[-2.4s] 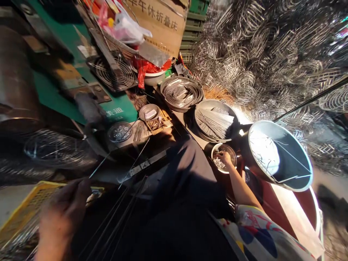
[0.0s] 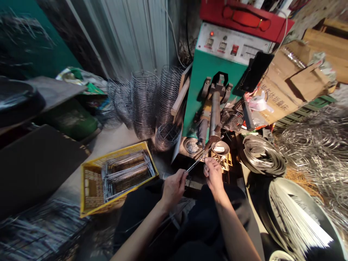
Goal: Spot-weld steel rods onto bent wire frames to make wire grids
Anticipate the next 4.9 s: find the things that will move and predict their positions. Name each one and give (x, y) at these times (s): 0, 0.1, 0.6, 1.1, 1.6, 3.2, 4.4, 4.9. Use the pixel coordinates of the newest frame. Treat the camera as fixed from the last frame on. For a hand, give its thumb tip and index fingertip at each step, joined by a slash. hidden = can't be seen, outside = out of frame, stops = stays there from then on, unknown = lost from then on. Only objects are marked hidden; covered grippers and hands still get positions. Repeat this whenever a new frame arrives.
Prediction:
bent rectangular wire frame: (201, 158) (201, 157) (200, 155) (199, 158) (200, 158) hidden (203, 172) (202, 191)
left hand: (186, 174)/(188, 177) (186, 173)/(188, 177) (187, 169)/(189, 173) (189, 164)/(189, 170) (190, 156)/(189, 162) unknown
right hand: (205, 159)/(206, 163) (205, 158)/(206, 162) (205, 155)/(205, 158) (208, 155)/(209, 160) (210, 151)/(211, 158) (182, 229)/(182, 229) (297, 227)/(301, 236) unknown

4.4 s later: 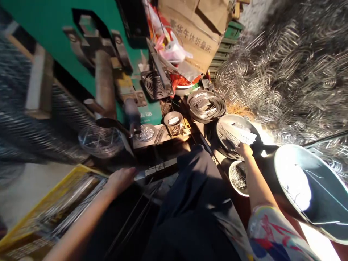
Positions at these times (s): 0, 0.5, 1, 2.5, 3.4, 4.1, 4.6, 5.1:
bent rectangular wire frame: (155, 154) (158, 171) (163, 196) (159, 187) (157, 186) (153, 192) (154, 186) (153, 185)
straight steel rod: hidden hidden hidden (172, 180) (155, 188) (155, 190) (156, 185) (156, 183)

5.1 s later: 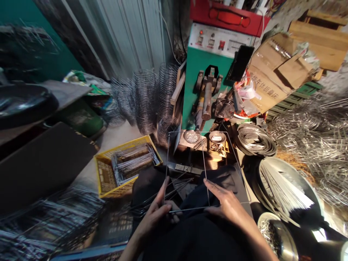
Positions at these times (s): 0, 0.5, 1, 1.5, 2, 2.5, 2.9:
bent rectangular wire frame: (204, 168) (203, 166) (205, 167) (204, 157) (198, 118) (195, 115) (195, 114)
straight steel rod: (205, 169) (205, 170) (205, 169) (205, 159) (198, 117) (195, 113) (196, 113)
left hand: (172, 203)/(167, 180) (173, 203)/(166, 179) (173, 204)/(167, 179) (174, 190)/(169, 167) (176, 136)/(171, 125) (175, 131)/(170, 122) (175, 131)/(170, 122)
right hand: (210, 210)/(204, 180) (207, 210)/(204, 179) (209, 209)/(205, 180) (205, 193)/(203, 169) (206, 136)/(209, 126) (205, 130)/(207, 121) (211, 129)/(216, 121)

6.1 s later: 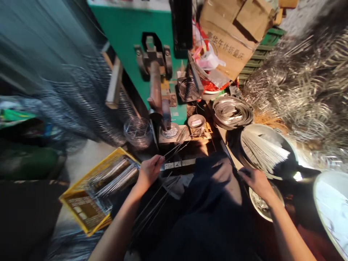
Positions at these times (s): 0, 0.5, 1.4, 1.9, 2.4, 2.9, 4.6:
bent rectangular wire frame: (175, 151) (165, 152) (156, 142) (155, 140) (156, 140) (157, 141) hidden
left hand: (162, 159)/(162, 163) (154, 165)/(158, 169) (144, 162)/(148, 169) (144, 157)/(149, 163) (144, 157)/(149, 163) (145, 146)/(149, 151) (93, 205)/(94, 207)

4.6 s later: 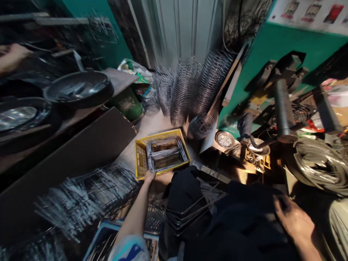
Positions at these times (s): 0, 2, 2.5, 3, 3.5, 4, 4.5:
bent rectangular wire frame: hidden hidden (272, 174) (255, 217) (249, 206) (258, 209) (264, 207)
straight steel rod: hidden hidden hidden outside outside (307, 236) (267, 210)
left hand: (160, 164)/(159, 165) (202, 164)/(197, 163) (233, 192)/(232, 192) (218, 239)/(210, 206) (219, 243)/(204, 203) (226, 242)/(208, 201) (226, 236)/(207, 199)
right hand: (272, 197)/(275, 199) outside outside outside outside outside/(296, 227) outside/(266, 223)

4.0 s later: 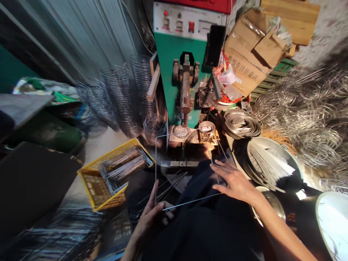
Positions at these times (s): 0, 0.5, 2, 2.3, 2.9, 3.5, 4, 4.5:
bent rectangular wire frame: (193, 168) (193, 164) (192, 160) (193, 159) (191, 158) (176, 111) (174, 109) (175, 109)
straight steel rod: (214, 167) (193, 165) (194, 161) (194, 160) (192, 159) (176, 109) stops
left hand: (166, 201)/(158, 183) (167, 198)/(158, 182) (165, 202)/(161, 181) (165, 200)/(157, 180) (166, 195)/(156, 176) (159, 133)/(150, 123) (158, 131)/(151, 122) (158, 130)/(152, 122)
right hand: (213, 185)/(208, 165) (200, 196)/(192, 173) (208, 196)/(195, 176) (208, 196)/(195, 175) (202, 191)/(192, 173) (188, 127)/(187, 117) (188, 123)/(188, 118) (188, 124)/(189, 117)

